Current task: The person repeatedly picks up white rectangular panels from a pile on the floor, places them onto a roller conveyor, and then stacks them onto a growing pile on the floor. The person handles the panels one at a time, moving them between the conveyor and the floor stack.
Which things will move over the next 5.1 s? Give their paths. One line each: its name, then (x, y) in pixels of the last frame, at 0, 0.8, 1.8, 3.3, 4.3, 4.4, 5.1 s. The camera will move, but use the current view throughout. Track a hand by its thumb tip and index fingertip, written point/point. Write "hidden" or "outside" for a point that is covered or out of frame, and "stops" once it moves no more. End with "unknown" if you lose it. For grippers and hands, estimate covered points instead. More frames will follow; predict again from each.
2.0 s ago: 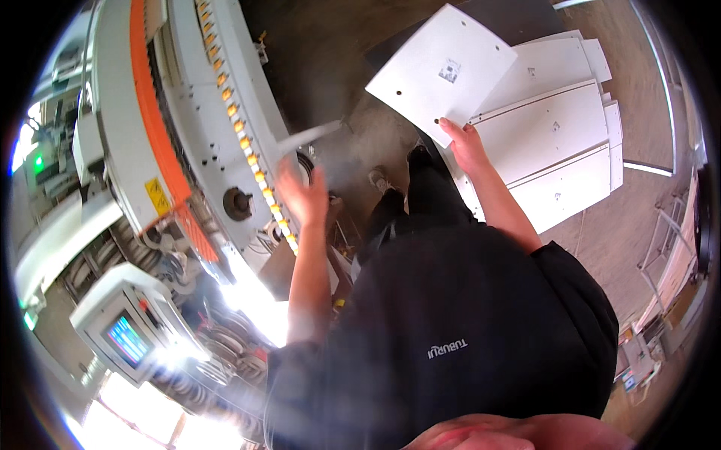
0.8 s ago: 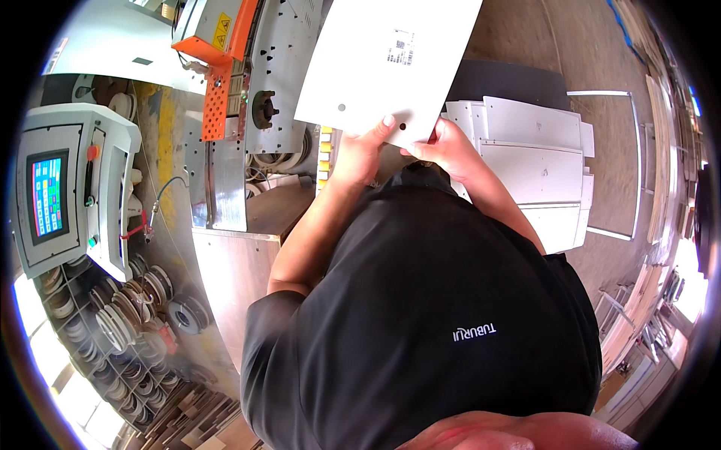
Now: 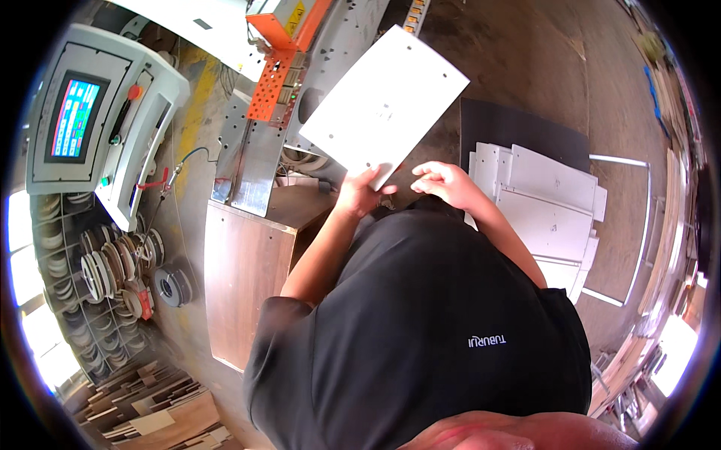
small white panel: (385, 109) (285, 118) (620, 249) hidden hidden hidden hidden
long white grooved panel: (557, 276) (557, 276) (557, 276) (545, 297) (456, 253) (439, 244) (298, 230)
left hand: (376, 167)/(384, 157) (279, 156)/(288, 152) (555, 364)/(606, 322) (471, 298)/(467, 291) (348, 297)/(341, 276) (338, 304)/(319, 280) (312, 328)/(285, 318)
right hand: (422, 183)/(417, 174) (451, 191)/(448, 191) (455, 283)/(451, 286) (483, 309)/(473, 305) (500, 266)/(489, 254) (491, 255)/(478, 243) (350, 203)/(366, 210)

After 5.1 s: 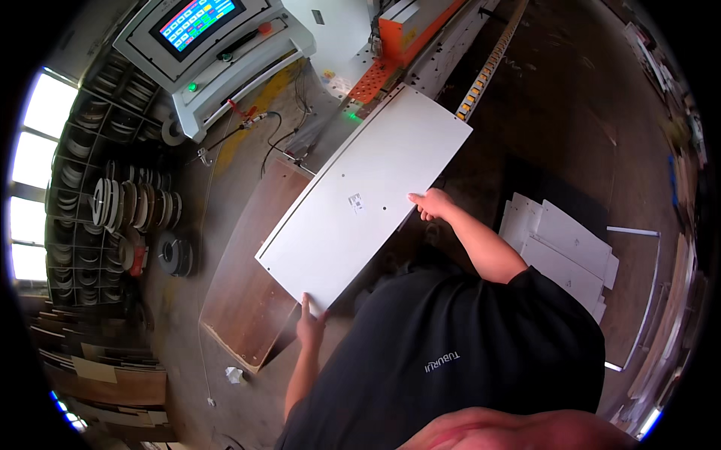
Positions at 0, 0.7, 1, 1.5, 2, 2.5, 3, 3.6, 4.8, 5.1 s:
long white grooved panel: (360, 202) (358, 160) (371, 142) (397, 118) (433, 86) (433, 86) (433, 86) (433, 86) hidden hidden
long white grooved panel: (561, 273) (561, 273) (561, 273) (561, 273) (561, 273) (554, 293) (554, 280) (554, 278) (496, 238) (443, 203)
left hand: (328, 313)/(304, 294) (335, 277)/(313, 272) (351, 255)/(326, 243) (370, 219)/(353, 198) (423, 260)/(425, 252) (414, 292)/(410, 285) (423, 292)/(420, 287) (432, 278)/(429, 275) (383, 252)/(389, 263) (333, 276)/(343, 278)
right hand: (411, 197)/(421, 210) (411, 167)/(407, 162) (428, 151)/(422, 149) (469, 261)/(465, 264) (475, 307)/(470, 310) (505, 280)/(509, 280) (487, 282)/(487, 280) (494, 290)/(483, 285) (513, 267)/(499, 268) (483, 220)/(473, 227)

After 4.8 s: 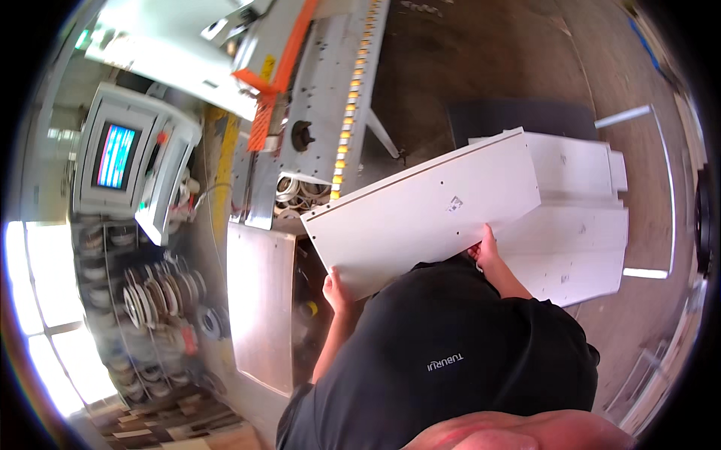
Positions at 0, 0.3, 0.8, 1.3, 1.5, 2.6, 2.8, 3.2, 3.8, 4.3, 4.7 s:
long white grooved panel: (434, 211) (356, 207) (280, 231) (266, 215) (270, 200) (314, 108) (314, 108) (314, 108) hidden hidden hidden
left hand: (333, 268)/(345, 274) (313, 300)/(323, 297) (303, 323)/(315, 321) (297, 309)/(306, 311) (299, 294)/(307, 295) (402, 210)/(404, 211) (451, 199)/(450, 203) (490, 181)/(482, 182) (499, 169)/(486, 167) (490, 173)/(486, 174) (462, 195)/(460, 192)
right hand: (485, 223)/(472, 229) (421, 195)/(418, 205) (334, 210)/(339, 214) (322, 203)/(322, 199) (322, 182)/(324, 178) (488, 270)/(486, 272) (485, 273)/(481, 278) (441, 323)/(434, 330) (425, 317)/(422, 317) (459, 313)/(454, 312) (510, 235)/(501, 237)

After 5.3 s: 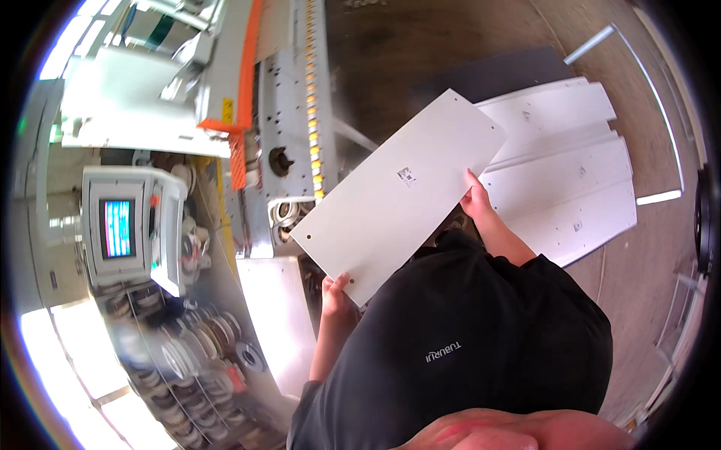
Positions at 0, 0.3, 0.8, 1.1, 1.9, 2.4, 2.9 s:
long white panel with corner holes: (400, 189) (339, 211) (296, 258) (300, 256) (264, 244) (255, 213) (254, 172)
left hand: (348, 273)/(351, 263) (327, 304)/(316, 297) (325, 331)/(301, 334) (333, 331)/(304, 331) (326, 315)/(307, 315) (316, 277)/(299, 277) (308, 237)/(288, 237)
right hand: (469, 170)/(461, 172) (399, 178)/(396, 176) (338, 215)/(351, 218) (337, 214)/(356, 216) (298, 215)/(303, 206) (300, 177)/(301, 175) (488, 242)/(491, 240)

